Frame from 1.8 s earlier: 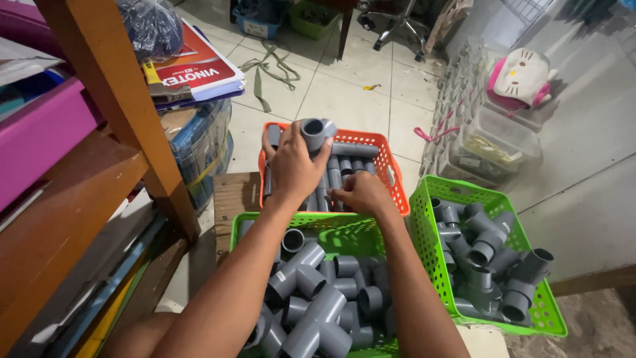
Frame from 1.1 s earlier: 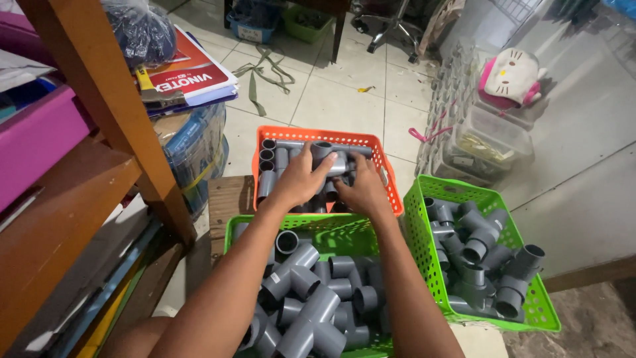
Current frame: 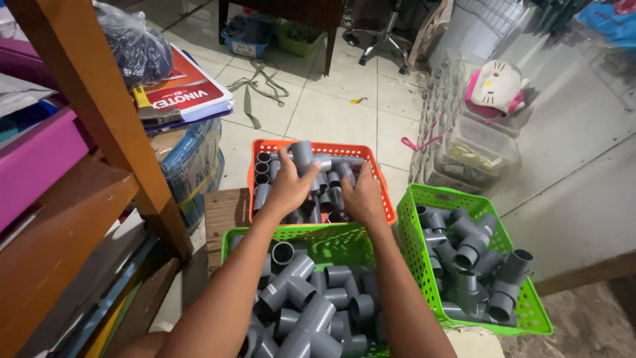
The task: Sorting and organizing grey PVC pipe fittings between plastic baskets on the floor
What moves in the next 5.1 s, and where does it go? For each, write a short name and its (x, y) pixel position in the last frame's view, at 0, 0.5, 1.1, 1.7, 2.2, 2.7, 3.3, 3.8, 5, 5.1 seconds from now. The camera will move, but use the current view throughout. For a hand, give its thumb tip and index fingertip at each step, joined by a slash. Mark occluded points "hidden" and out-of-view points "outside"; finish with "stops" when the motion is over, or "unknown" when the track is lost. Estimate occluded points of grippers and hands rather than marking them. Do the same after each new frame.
grey PVC tee fitting with white label: (306, 161) (311, 169) (318, 169) (314, 166) (328, 167) (324, 168) (319, 171) (316, 170) (325, 177) (326, 177)
short grey PVC pipe piece: (345, 172) (335, 177) (336, 179) (319, 188) hidden hidden hidden hidden hidden hidden
left hand: (314, 166)/(292, 149) (324, 170)/(307, 150) (334, 173)/(306, 153) (324, 166)/(299, 152) (325, 165)/(306, 157) (329, 169)/(314, 146) (327, 174)/(311, 149) (317, 165)/(295, 150) (317, 161)/(313, 146) (320, 162)/(315, 145)
right hand: (344, 177)/(351, 168) (348, 175)/(339, 165) (339, 175)/(335, 160) (313, 201)/(344, 151) (324, 201)/(349, 145) (326, 202)/(340, 145) (328, 200)/(325, 159) (312, 213)/(337, 148) (328, 208)/(338, 147) (328, 207)/(338, 147)

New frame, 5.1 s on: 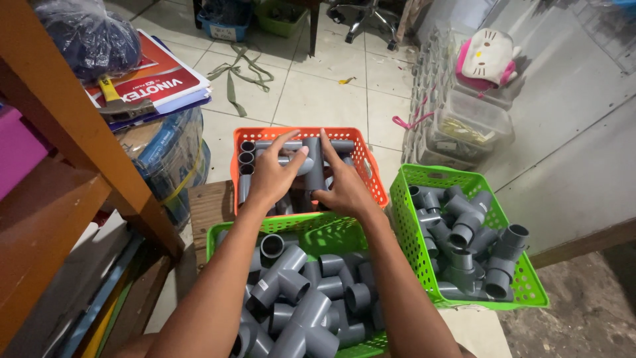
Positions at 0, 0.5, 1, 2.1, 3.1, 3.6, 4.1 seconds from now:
grey PVC tee fitting with white label: (312, 164) (312, 163) (301, 156) (292, 152) (286, 147) (298, 152) (291, 149)
short grey PVC pipe piece: hidden hidden hidden (325, 179) (320, 183) (336, 159) (331, 155)
left hand: (304, 149)/(299, 131) (309, 158)/(306, 136) (318, 153)/(291, 140) (292, 145)/(274, 133) (285, 141)/(265, 132) (299, 146)/(279, 135) (303, 139)/(280, 136)
right hand: (316, 196)/(323, 131) (317, 191)/(316, 133) (316, 180)/(317, 151) (318, 191)/(330, 186) (324, 172)/(325, 169) (350, 147)/(344, 147) (336, 168)/(333, 138)

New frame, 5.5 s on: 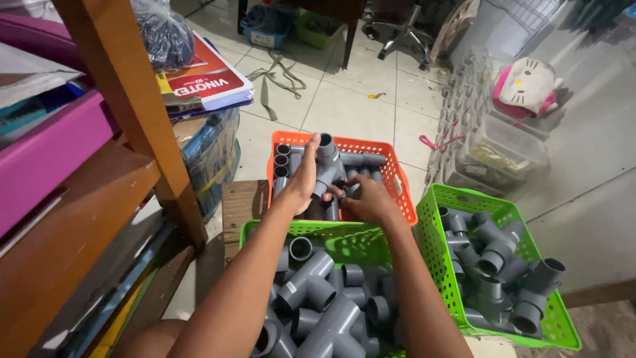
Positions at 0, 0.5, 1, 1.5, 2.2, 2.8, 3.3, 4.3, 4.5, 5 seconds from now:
grey PVC tee fitting with white label: (329, 169) (331, 171) (332, 171) (331, 169) (321, 153) (319, 150) (337, 158) (358, 164) (363, 167) (402, 161)
short grey PVC pipe piece: (318, 190) (320, 194) (319, 194) (320, 193) (312, 180) (308, 178) (327, 186) (342, 162) (347, 166) (409, 191)
short grey PVC pipe piece: (325, 143) (324, 144) (323, 145) (322, 144) (296, 134) (288, 134) (311, 143) hidden hidden hidden
short grey PVC pipe piece: hidden hidden (353, 185) (350, 183) (363, 157) (360, 162) (369, 168) hidden hidden hidden
left hand: (321, 131)/(339, 154) (322, 134)/(346, 158) (326, 135)/(348, 159) (324, 134)/(345, 162) (287, 130)/(316, 145) (276, 128)/(319, 135) (305, 134)/(325, 147) (343, 161)/(350, 147) (351, 167)/(363, 152) (349, 157)/(348, 165)
right hand: (345, 203)/(346, 186) (344, 200)/(349, 188) (350, 187)/(350, 181) (345, 194)/(345, 178) (374, 169)/(372, 157) (370, 172)/(368, 159) (374, 167)/(371, 159) (348, 186)/(358, 146) (351, 181)/(356, 149) (391, 162)/(402, 139)

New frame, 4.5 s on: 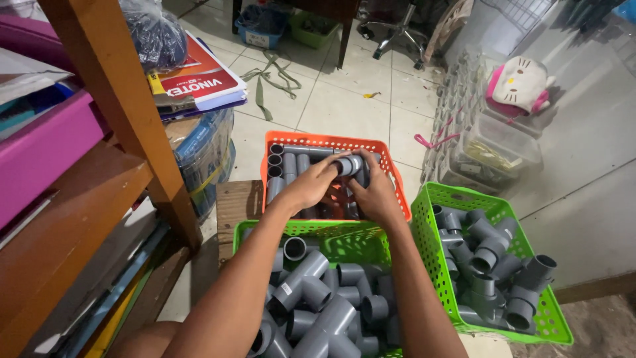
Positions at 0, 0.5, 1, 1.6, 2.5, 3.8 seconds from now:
grey PVC tee fitting with white label: (358, 167) (397, 160) (490, 206) (450, 217) (445, 218) (445, 218)
short grey PVC pipe piece: (342, 166) (404, 190) (464, 213) hidden hidden hidden
grey PVC tee fitting: (384, 304) (384, 304) (384, 304) (384, 304) (385, 304) (336, 163)
left hand: (346, 167)/(358, 152) (344, 157)/(343, 165) (344, 162)/(348, 173) (347, 162)/(343, 171) (345, 169)/(344, 178) (344, 164)/(325, 157)
right hand: (346, 181)/(351, 149) (385, 162)/(397, 139) (490, 226)/(484, 191) (439, 215)/(450, 202) (373, 341)/(365, 300) (344, 194)/(352, 186)

